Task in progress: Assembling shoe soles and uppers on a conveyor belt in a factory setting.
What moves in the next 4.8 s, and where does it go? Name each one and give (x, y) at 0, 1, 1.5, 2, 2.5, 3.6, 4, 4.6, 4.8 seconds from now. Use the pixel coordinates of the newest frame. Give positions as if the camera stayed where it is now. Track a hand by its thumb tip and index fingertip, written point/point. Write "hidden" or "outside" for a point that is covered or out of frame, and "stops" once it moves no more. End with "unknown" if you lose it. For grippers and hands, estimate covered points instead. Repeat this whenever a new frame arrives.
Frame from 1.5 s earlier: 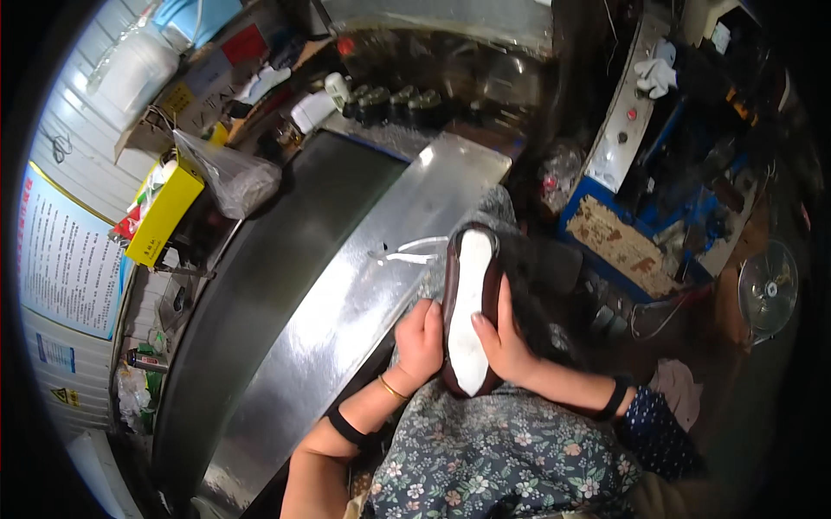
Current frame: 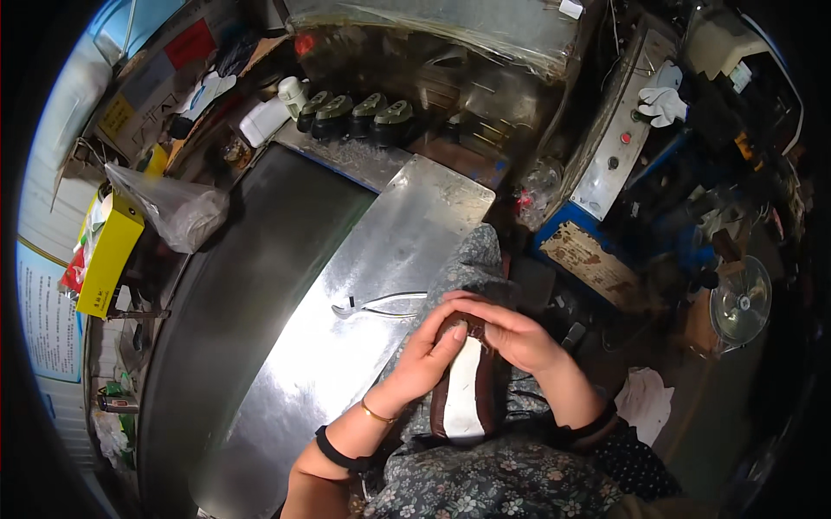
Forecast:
brown shoe with white insole: (464, 379) (488, 508) outside (547, 408) (509, 231) hidden hidden hidden hidden
left hand: (462, 331)/(462, 303) outside/(441, 433) outside/(507, 478) (529, 375)/(524, 309) (422, 310)/(412, 289) (430, 332)/(419, 302) (428, 325)/(420, 301) (398, 333)/(393, 310) (374, 352)/(367, 329)
right hand: (480, 329)/(455, 307) outside/(470, 457) outside/(480, 512) (598, 386)/(577, 383) (592, 229)/(552, 218) (455, 102)/(459, 99) (485, 326)/(481, 308) (490, 345)/(502, 306) (605, 312)/(631, 292)

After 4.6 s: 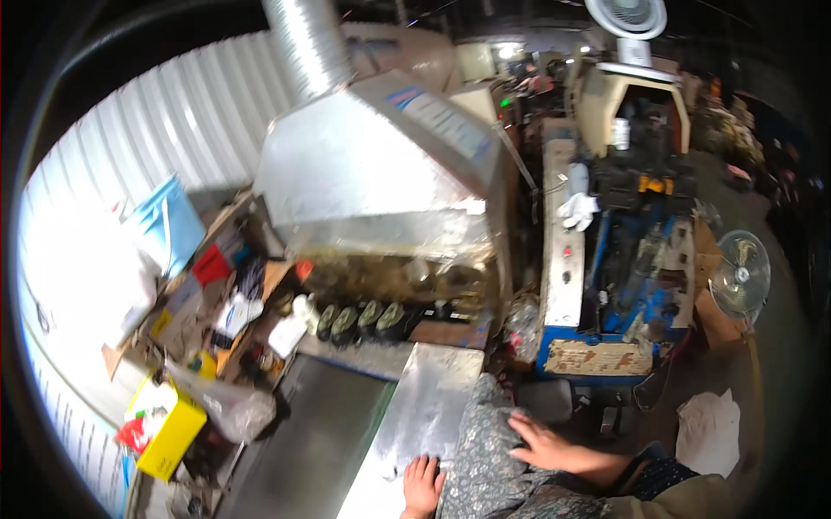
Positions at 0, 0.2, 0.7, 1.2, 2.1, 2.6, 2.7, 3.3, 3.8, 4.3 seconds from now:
left hand: (444, 475)/(433, 460) (429, 494)/(418, 479) (417, 491)/(405, 478) (416, 492)/(399, 477) (414, 494)/(398, 481) (414, 495)/(400, 482) (413, 494)/(399, 482) (417, 493)/(403, 481) (428, 497)/(415, 484) (426, 488)/(410, 478)
right hand: (512, 454)/(511, 426) (598, 390)/(611, 365) (634, 356)/(649, 354) (634, 356)/(635, 366) (644, 357)/(644, 359) (644, 352)/(648, 356) (645, 352)/(649, 357) (646, 352)/(650, 357) (654, 365)/(662, 366) (621, 325)/(624, 322)

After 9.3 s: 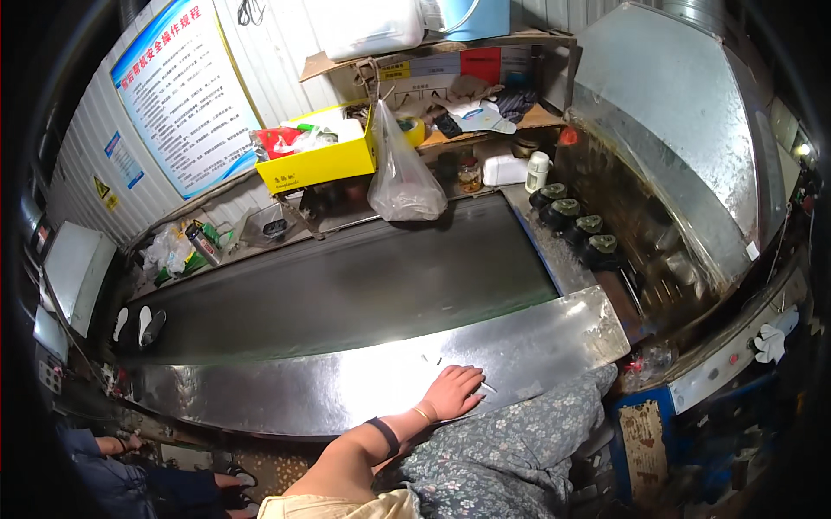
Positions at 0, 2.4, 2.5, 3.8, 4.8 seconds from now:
left hand: (481, 396)/(483, 377) outside outside (696, 474)/(699, 487) (691, 489)/(696, 496)
right hand: (671, 491)/(681, 490) (667, 506)/(665, 509) stops

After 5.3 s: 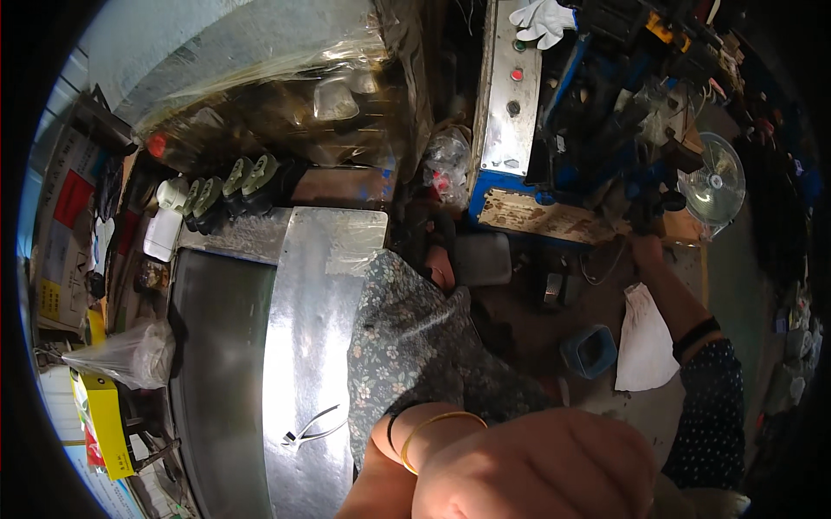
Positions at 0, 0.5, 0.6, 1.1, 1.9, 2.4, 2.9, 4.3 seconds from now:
right hand: (627, 237)/(628, 246) (626, 244)/(631, 247) (628, 238)/(629, 244) (628, 235)/(635, 236) (634, 228)/(635, 230) (604, 190)/(606, 192) (587, 179)/(590, 178) (647, 250)/(646, 245)

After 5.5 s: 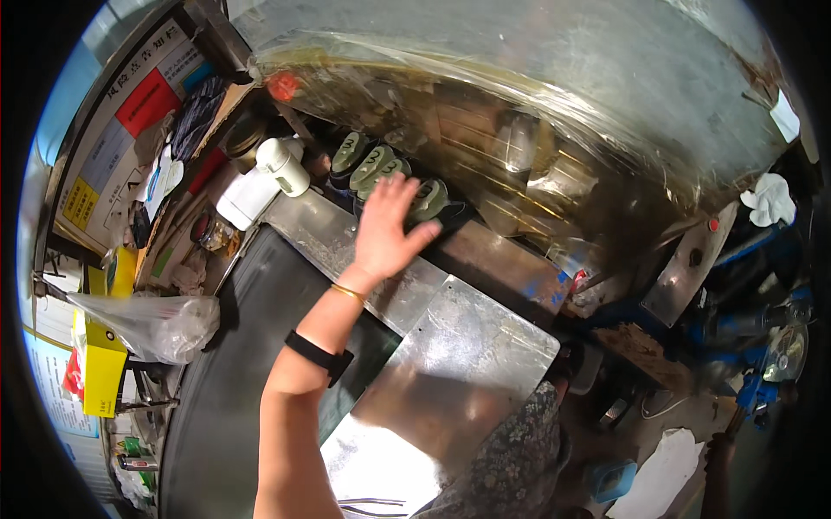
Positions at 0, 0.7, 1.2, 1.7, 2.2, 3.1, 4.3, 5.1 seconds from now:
black shoe on green last: (392, 178) (401, 177) (412, 212) stops
black shoe on green last: (430, 205) (444, 194) (460, 233) stops
left hand: (415, 210)/(395, 179) (450, 209)/(391, 180) (407, 420)/(405, 397) (379, 511)/(367, 492) (384, 514)/(372, 495) (383, 512)/(368, 495) (386, 504)/(367, 485) (383, 505)/(362, 486)
right hand: (719, 436)/(716, 438) (715, 435)/(712, 437) (709, 420)/(706, 424) (705, 405)/(703, 408) (703, 401)/(703, 402) (703, 408)/(700, 412) (703, 389)/(696, 393) (701, 391)/(695, 393)

